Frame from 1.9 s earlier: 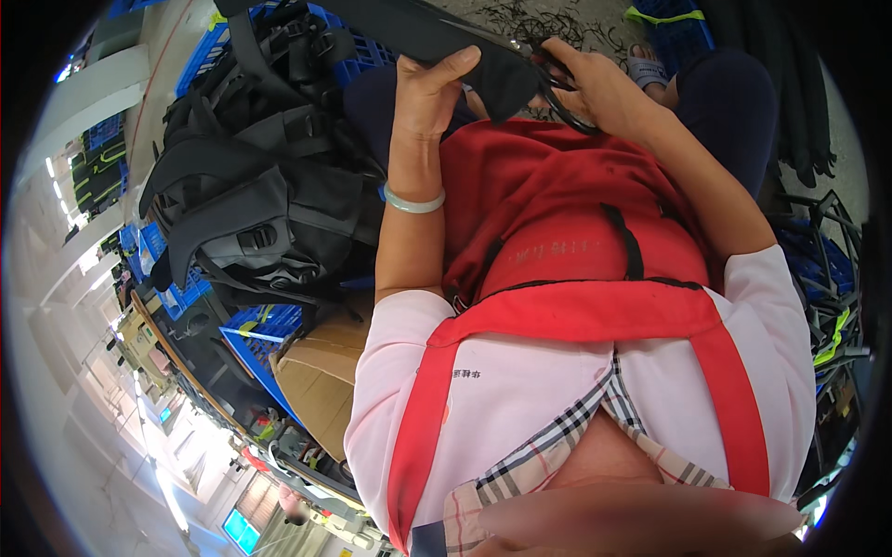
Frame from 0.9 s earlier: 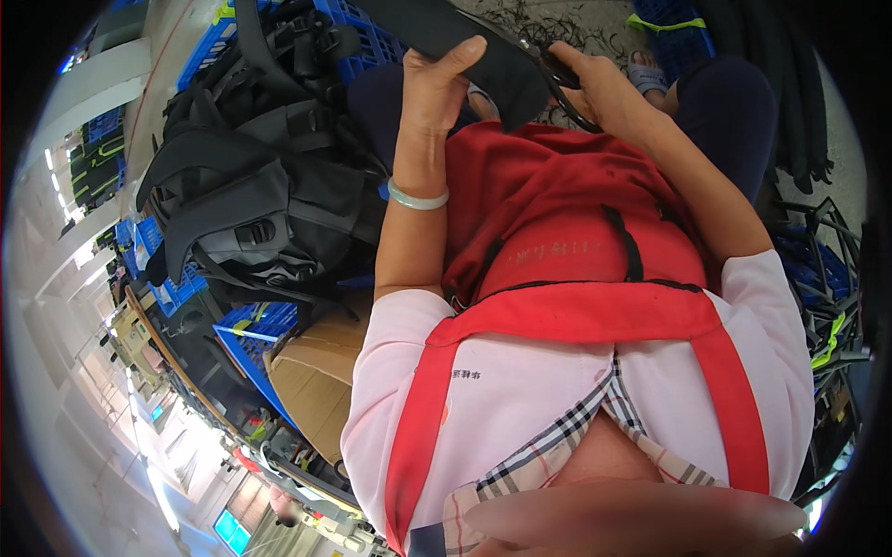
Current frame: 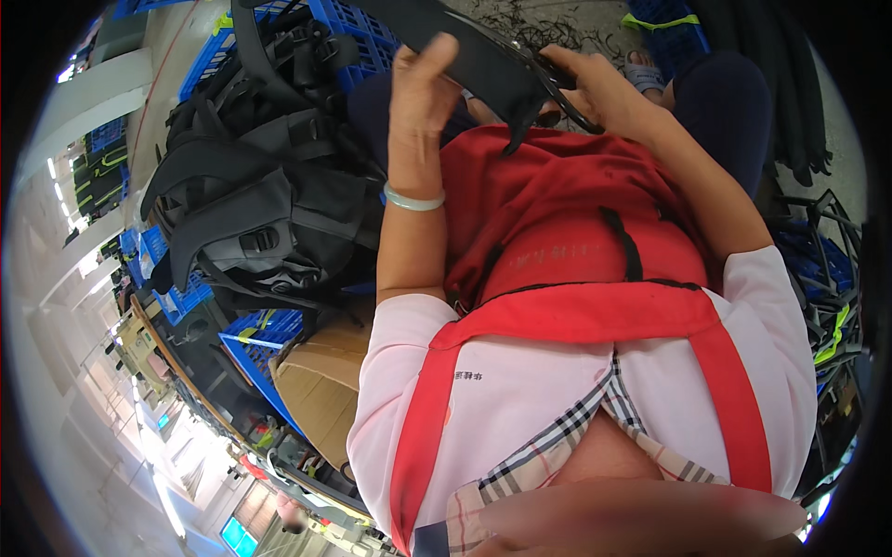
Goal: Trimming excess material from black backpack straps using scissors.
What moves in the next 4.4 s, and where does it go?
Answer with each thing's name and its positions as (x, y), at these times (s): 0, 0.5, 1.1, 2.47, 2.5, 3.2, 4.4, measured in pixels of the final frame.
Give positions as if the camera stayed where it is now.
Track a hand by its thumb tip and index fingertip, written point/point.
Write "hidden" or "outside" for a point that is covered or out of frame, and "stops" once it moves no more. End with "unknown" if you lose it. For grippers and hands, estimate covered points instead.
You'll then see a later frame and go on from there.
black padded backpack strap: (425, 21) (417, 31) (422, 38) (447, 47) (448, 47) (458, 56) (465, 55)
black-handled scissors: (539, 64) (521, 59) (525, 64) (524, 53) stops
left hand: (451, 43)/(446, 27) (438, 43)/(429, 26) (449, 51)/(438, 35) (450, 40)/(440, 28) (453, 41)/(442, 28) (439, 38)/(429, 21) (439, 38)/(423, 15)
right hand: (540, 94)/(537, 66) (544, 107)/(524, 52) (535, 97)/(525, 57) (535, 87)/(530, 43) (536, 86)/(530, 42) (532, 85)/(529, 44) (532, 73)/(529, 45)

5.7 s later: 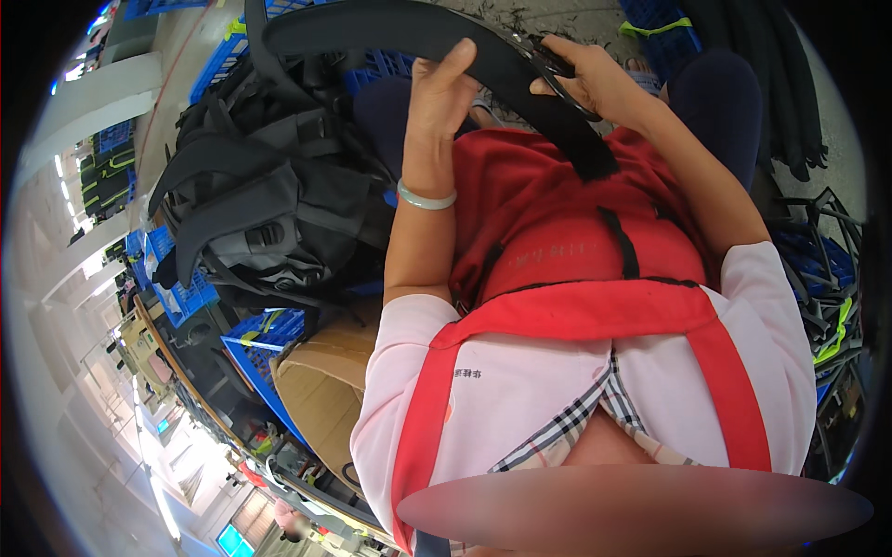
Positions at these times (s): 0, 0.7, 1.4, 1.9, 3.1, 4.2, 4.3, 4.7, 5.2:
black padded backpack strap: (485, 58) (481, 66) (490, 77) (500, 76) (500, 70) outside (493, 41) (527, 105) (540, 114)
black-handled scissors: (538, 58) (531, 62) (528, 57) (536, 61) (532, 55) (537, 6) (548, 43) (577, 64) (586, 84)
left hand: (469, 48)/(461, 23) (452, 47)/(438, 28) (436, 41)/(421, 26) (461, 44)/(447, 27) (457, 47)/(441, 25) outside (425, 11)/outside (486, 47)/(480, 35) (501, 51)/(495, 39)
right hand: (533, 88)/(548, 65) (522, 100)/(536, 72) (536, 106)/(540, 53) (523, 92)/(539, 62) (525, 96)/(533, 50) (531, 30)/(552, 10) (537, 67)/(556, 45) (573, 118)/(580, 78) (578, 131)/(591, 94)

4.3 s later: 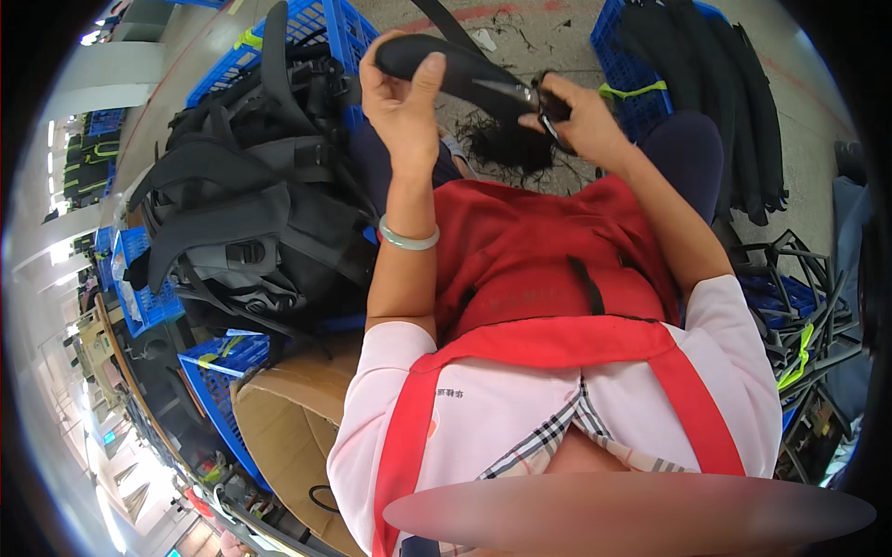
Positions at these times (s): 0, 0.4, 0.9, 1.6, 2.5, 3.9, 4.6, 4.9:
black padded backpack strap: (495, 95) (515, 156) (526, 166) (533, 170) (538, 171) (564, 182) (566, 190) (569, 192)
black-handled scissors: (538, 102) (561, 123) (567, 141) (575, 148) (577, 155) (631, 170) (631, 178) (637, 180)
left hand: (441, 59)/(400, 38) (486, 100)/(483, 88) (500, 105)/(496, 93) (510, 106)/(508, 96) (501, 102)/(501, 95) (564, 128)/(569, 125) (570, 136)/(574, 136) (578, 144)/(582, 136)
right hand: (526, 122)/(545, 104) (552, 172)/(562, 135) (556, 183)/(570, 150) (563, 194)/(574, 163) (562, 189)/(579, 167) (616, 216)/(634, 175) (616, 219)/(637, 196) (628, 215)/(646, 204)

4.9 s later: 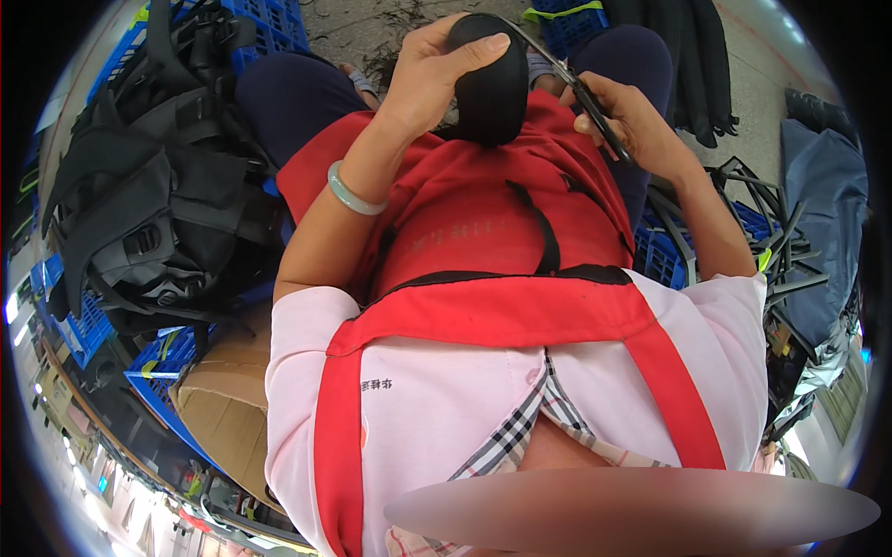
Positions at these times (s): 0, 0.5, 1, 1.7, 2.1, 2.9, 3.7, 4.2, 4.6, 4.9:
black padded backpack strap: (492, 100) (521, 120) (551, 142) (559, 151) (561, 155) (496, 30) outside (376, 3) stops
black-handled scissors: (574, 86) (611, 98) (649, 111) (648, 107) (645, 96) (591, 71) (511, 81) (502, 83) (494, 88) (490, 84)
left hand: (500, 44)/(504, 37) (554, 88)/(549, 82) (582, 127)/(586, 118) (596, 141)/(590, 134) (593, 152)/(593, 139) (468, 52)/(520, 80) (449, 62)/(445, 42) (440, 60)/(442, 43) (408, 46)/(411, 28) (423, 55)/(416, 38)
right hand: (567, 123)/(586, 114) (607, 144)/(621, 114) (655, 159)/(664, 105) (673, 133)/(662, 70) (666, 125)/(701, 96) (591, 112)/(615, 81) (501, 141)/(529, 100) (497, 127)/(521, 108) (488, 131)/(508, 109) (480, 142)/(499, 94)

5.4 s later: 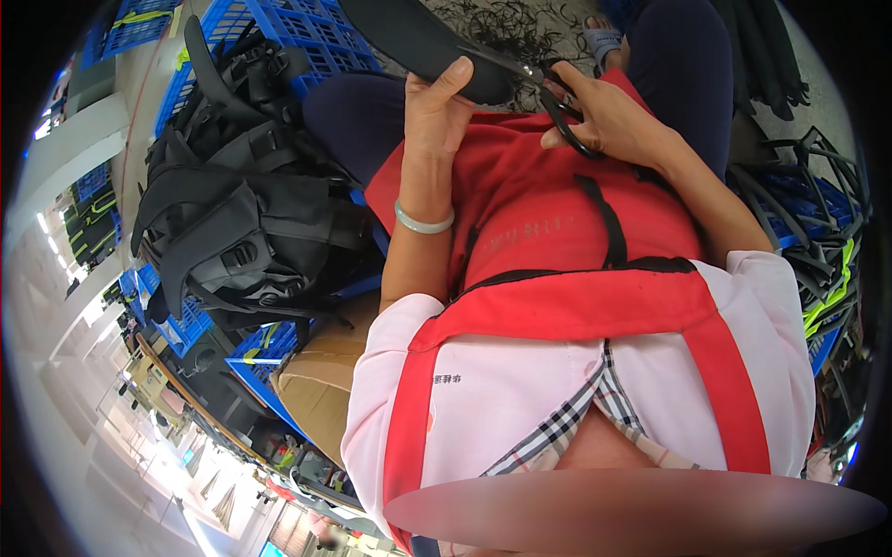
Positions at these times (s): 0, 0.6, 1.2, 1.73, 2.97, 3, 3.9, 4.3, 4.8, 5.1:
black padded backpack strap: (399, 25) (400, 29) (392, 26) (384, 29) (377, 28) (378, 27) (410, 32) stops
black-handled scissors: (541, 79) (532, 76) (538, 69) (524, 68) (524, 71) (525, 71) (535, 68) stops
left hand: (464, 65)/(455, 43) (467, 65)/(457, 41) (422, 50)/(429, 31) (455, 64)/(446, 39) (452, 58)/(435, 46) (452, 58)/(436, 47) (439, 53)/(451, 37) (451, 51)/(440, 26) (457, 56)/(449, 28) (455, 59)/(447, 29)
right hand: (545, 141)/(563, 87) (539, 141)/(556, 91) (544, 108)/(556, 77) (535, 124)/(540, 67) (534, 109)/(537, 72) (533, 109)/(538, 73) (550, 94)/(550, 70) (538, 97)/(537, 58) (539, 95)/(538, 65) (554, 113)/(541, 60)

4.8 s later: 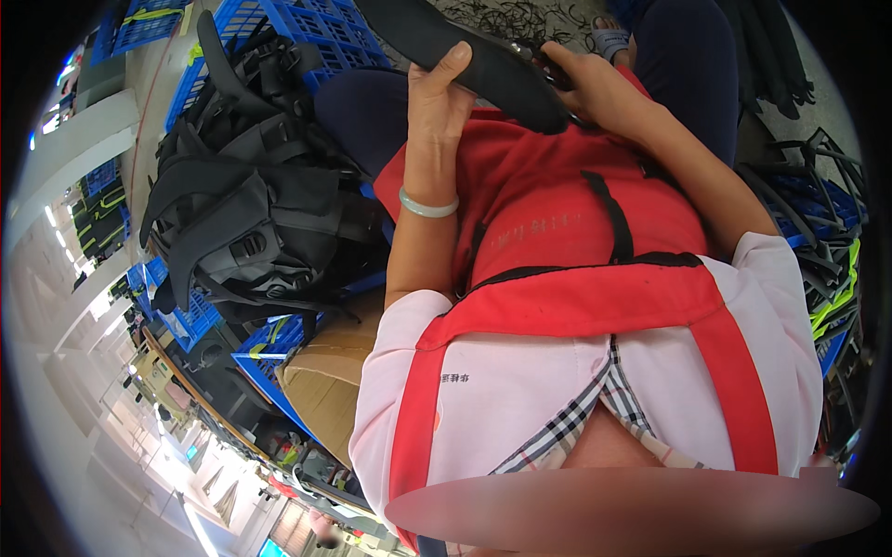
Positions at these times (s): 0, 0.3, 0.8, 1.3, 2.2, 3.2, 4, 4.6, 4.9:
black padded backpack strap: (418, 28) (417, 30) (421, 31) (432, 46) (441, 27) (464, 61) (461, 68) (429, 47) (426, 43)
left hand: (465, 51)/(457, 25) (464, 54)/(455, 26) (472, 56)/(462, 29) (416, 38)/(434, 15) (465, 37)/(453, 23) (406, 32)/(412, 12) (446, 61)/(433, 31) (453, 64)/(437, 35) (458, 62)/(440, 37)
right hand: (547, 92)/(545, 62) (561, 109)/(548, 57) (555, 107)/(543, 57) (546, 90)/(543, 62) (539, 82)/(541, 54) (546, 77)/(559, 51) (558, 86)/(543, 51) (543, 83)/(538, 61) (543, 81)/(540, 61)

